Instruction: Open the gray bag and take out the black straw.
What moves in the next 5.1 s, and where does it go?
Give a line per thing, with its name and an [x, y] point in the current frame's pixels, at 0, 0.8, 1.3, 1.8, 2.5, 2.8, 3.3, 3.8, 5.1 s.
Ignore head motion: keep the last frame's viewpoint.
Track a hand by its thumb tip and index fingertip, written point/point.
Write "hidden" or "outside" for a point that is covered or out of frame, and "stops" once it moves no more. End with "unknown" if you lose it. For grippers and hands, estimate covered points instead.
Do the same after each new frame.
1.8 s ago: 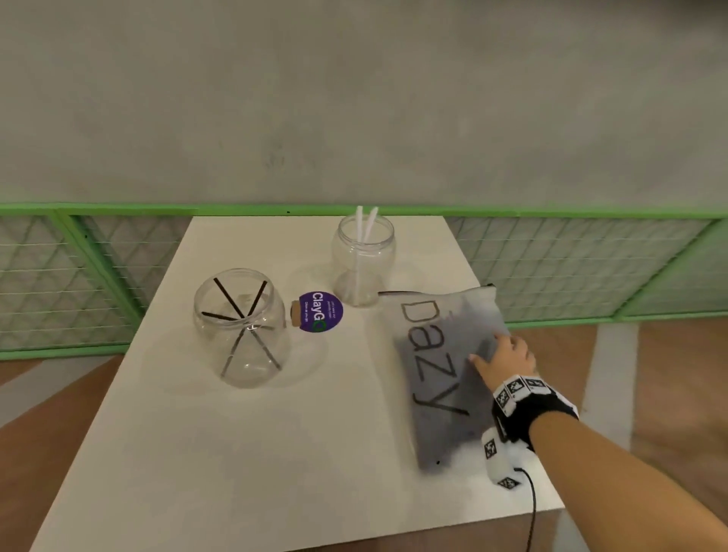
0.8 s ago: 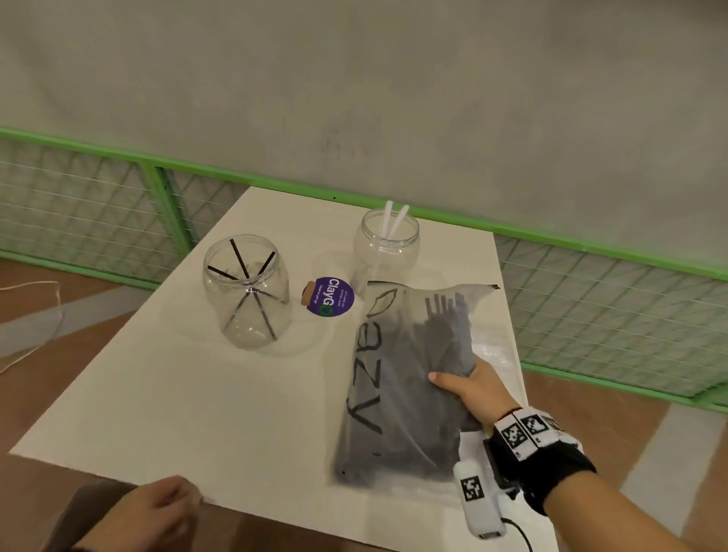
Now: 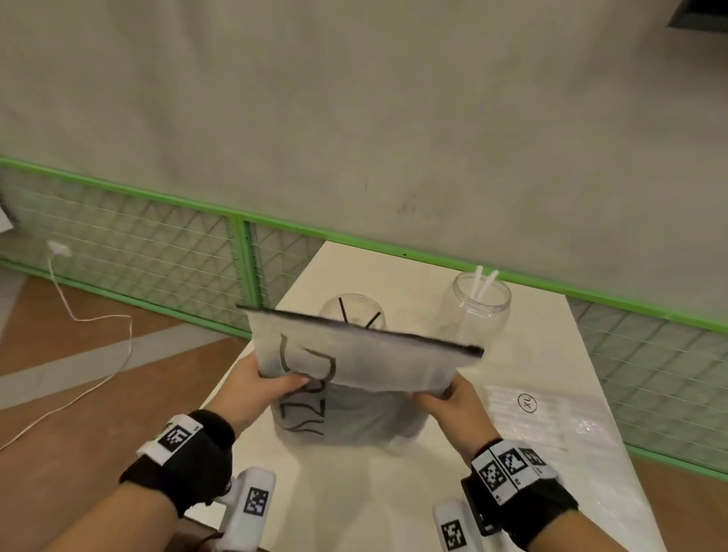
gray Dazy zip bag: [355, 382] [321, 381] [335, 388] [344, 381] [326, 372] [324, 374] [327, 371] [327, 391] [332, 403]
left hand: [314, 381]/[306, 353] [263, 294]/[258, 294] [442, 310]/[431, 303] [305, 283]/[312, 282] [254, 278]/[266, 280] [252, 278]/[263, 280] [294, 325]/[291, 321] [265, 336]/[277, 343] [311, 447]/[328, 437]
right hand: [412, 394]/[411, 369] [439, 314]/[434, 311] [437, 311]/[432, 312] [468, 309]/[463, 314] [396, 302]/[401, 280] [330, 330]/[330, 315] [391, 337]/[404, 341] [417, 372]/[406, 378] [370, 417]/[362, 392]

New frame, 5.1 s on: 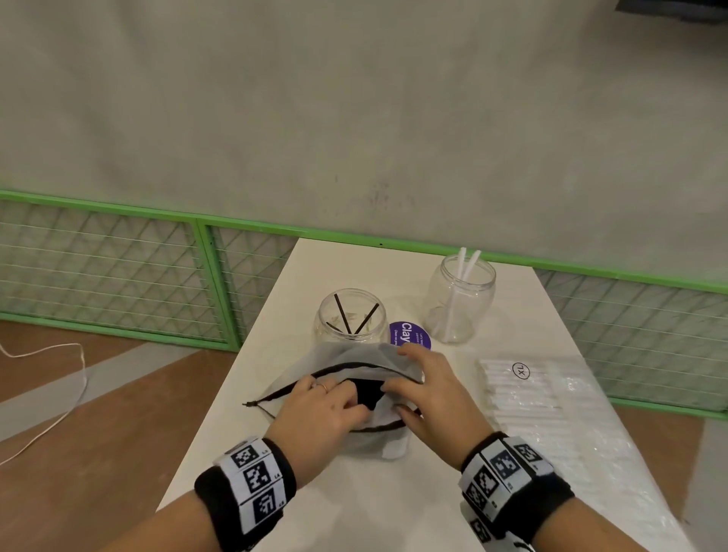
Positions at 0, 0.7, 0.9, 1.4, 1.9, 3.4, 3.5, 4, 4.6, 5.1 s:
gray Dazy zip bag: [355, 401] [368, 410] [369, 412] [368, 431] [369, 429] [357, 429] [360, 432] [366, 439] [374, 449] [370, 464]
left hand: [339, 448]/[356, 436] [381, 423]/[374, 339] [384, 415]/[379, 343] [377, 435]/[386, 357] [370, 425]/[365, 382] [343, 372]/[345, 376] [342, 379]/[343, 391] [341, 379]/[357, 380] [358, 389]/[377, 387] [382, 399]/[380, 402]
right hand: [395, 409]/[385, 385] [394, 410]/[403, 408] [402, 407]/[403, 385] [413, 410]/[393, 390] [427, 397]/[403, 379] [387, 442]/[393, 406] [393, 443]/[395, 405] [384, 451]/[381, 399] [400, 461]/[413, 434] [398, 463]/[396, 434]

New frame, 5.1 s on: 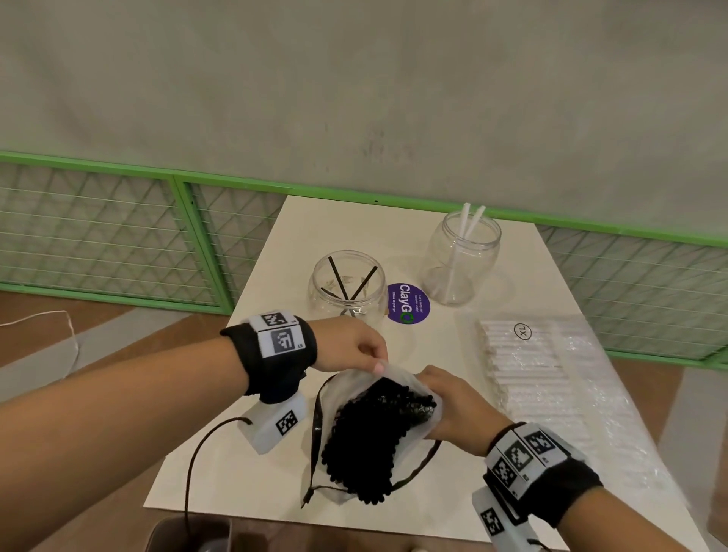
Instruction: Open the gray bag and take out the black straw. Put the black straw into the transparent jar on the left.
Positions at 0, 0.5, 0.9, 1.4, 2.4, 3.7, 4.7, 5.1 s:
gray Dazy zip bag: [373, 435] [370, 431] [363, 422] [363, 392] [357, 412] [324, 401] [320, 406] [317, 403]
bunch of black straws: hidden hidden hidden hidden hidden [369, 319] [362, 306] [396, 255]
left hand: [385, 369]/[382, 371] [365, 350]/[372, 352] [329, 353]/[355, 350] [325, 400]/[320, 341] [347, 419]/[328, 345] [297, 399]/[279, 355] [289, 401]/[274, 365] [286, 402]/[271, 369]
right hand: [402, 432]/[400, 404] [405, 425]/[407, 405] [393, 402]/[410, 395] [403, 373]/[404, 362] [372, 399]/[388, 324] [342, 322]/[347, 312] [337, 287]/[341, 277] [383, 221]/[382, 216]

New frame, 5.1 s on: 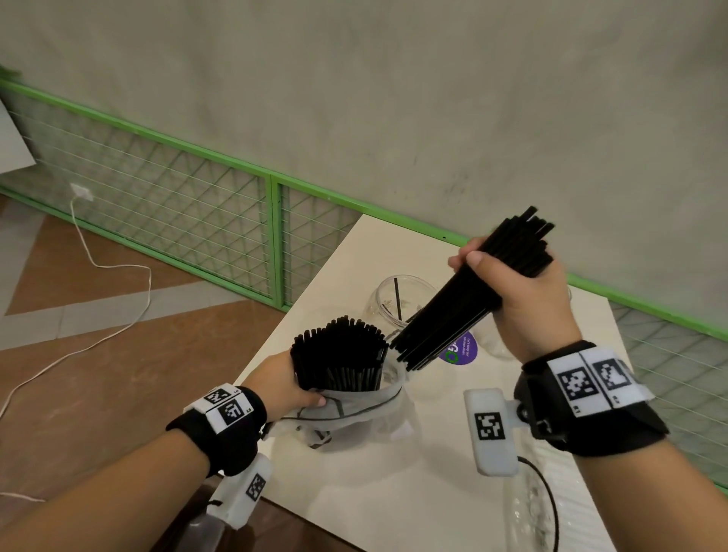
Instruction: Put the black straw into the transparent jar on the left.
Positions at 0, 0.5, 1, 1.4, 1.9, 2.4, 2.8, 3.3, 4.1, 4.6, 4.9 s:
bunch of black straws: [472, 290] [453, 258] [415, 306] [410, 311] [410, 311] hidden hidden hidden hidden hidden hidden
bunch of black straws: hidden hidden hidden hidden [379, 361] [412, 325] [487, 251] [425, 278] hidden hidden hidden
bunch of black straws: hidden hidden hidden hidden hidden hidden hidden hidden hidden [387, 342] [399, 331]
left hand: [326, 399]/[319, 365] [319, 404]/[314, 371] [318, 401]/[314, 370] [318, 400]/[313, 369] [320, 404]/[314, 372] [322, 403]/[316, 372] [321, 404]/[314, 374] stops
right hand: [469, 256]/[470, 252] [450, 224]/[452, 222] [409, 279]/[435, 259] [389, 333]/[406, 288] [350, 368]/[363, 350] [402, 295]/[404, 293] [500, 203]/[507, 202] [415, 244]/[424, 244] [344, 389]/[368, 327] [365, 326]/[375, 326] [389, 301]/[389, 305]

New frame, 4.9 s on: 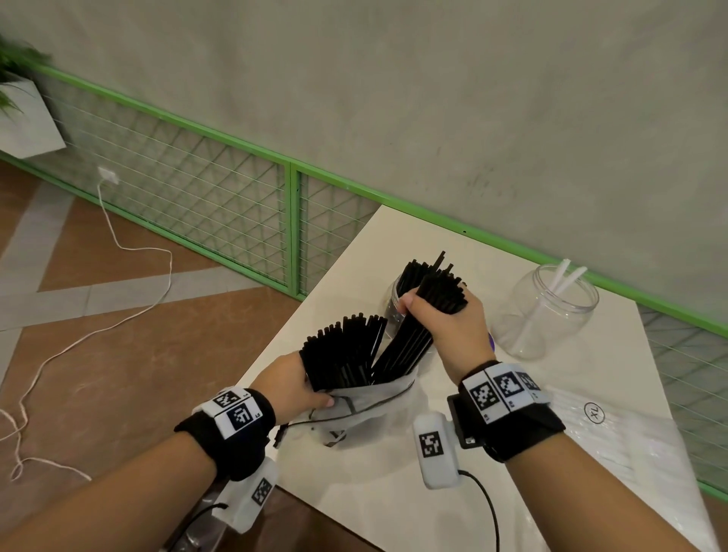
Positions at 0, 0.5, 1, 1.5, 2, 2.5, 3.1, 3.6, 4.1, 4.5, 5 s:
gray Dazy zip bag: [362, 410] [350, 421] [359, 419] [362, 419] [364, 418] [364, 416] [364, 415] [361, 417] [361, 414] stops
bunch of black straws: [416, 328] [399, 360] [450, 319] [501, 265] [469, 263] [437, 296] hidden hidden hidden hidden hidden
left hand: [333, 400]/[331, 371] [330, 405]/[327, 376] [328, 397]/[330, 379] [325, 401]/[331, 386] [325, 399]/[336, 380] stops
right hand: [407, 297]/[407, 300] [374, 369]/[382, 359] [415, 317]/[417, 316] [475, 248]/[483, 248] [440, 258]/[446, 259] [430, 278]/[476, 245] [403, 262]/[415, 245] [444, 289]/[439, 276] [421, 272]/[429, 254] [399, 290]/[425, 242] [411, 279]/[417, 263]

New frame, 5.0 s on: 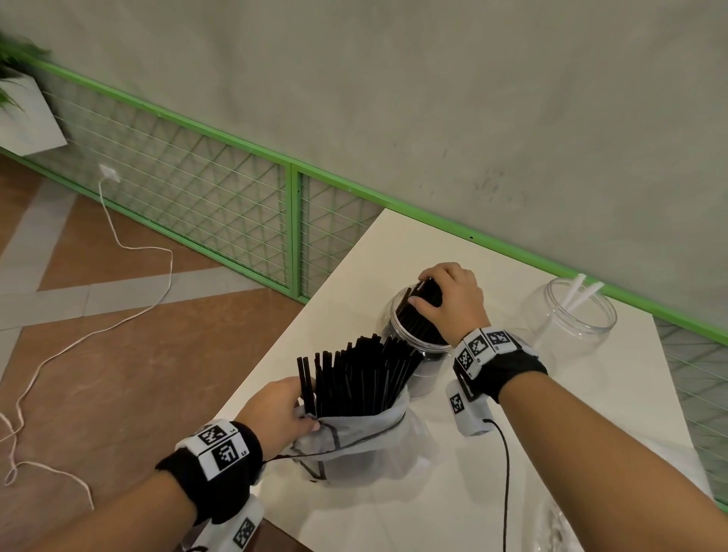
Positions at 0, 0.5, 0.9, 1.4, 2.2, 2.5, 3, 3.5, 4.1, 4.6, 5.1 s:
gray Dazy zip bag: [355, 442] [356, 446] [350, 433] [362, 429] [362, 436] [365, 437] [365, 433] [364, 432] [362, 432] [361, 430] [351, 435]
bunch of black straws: hidden hidden [385, 386] [419, 369] [433, 372] [486, 339] [487, 280] [441, 314] hidden hidden hidden
left hand: [319, 423]/[327, 403] [316, 424]/[331, 407] [319, 414]/[328, 398] [330, 409]/[328, 394] [331, 411]/[336, 398] [329, 409]/[332, 397] [330, 409]/[330, 401] [330, 408]/[332, 405] [325, 411]/[315, 411] [324, 409]/[327, 402] [328, 414]/[332, 404]
right hand: [412, 296]/[419, 279] [404, 407]/[414, 370] [359, 398]/[370, 372] [397, 350]/[404, 356] [394, 384]/[400, 388] [435, 338]/[434, 344] [446, 278]/[443, 284] [450, 263]/[446, 258] [417, 300]/[419, 279] [420, 319]/[436, 284] [359, 413]/[387, 349]

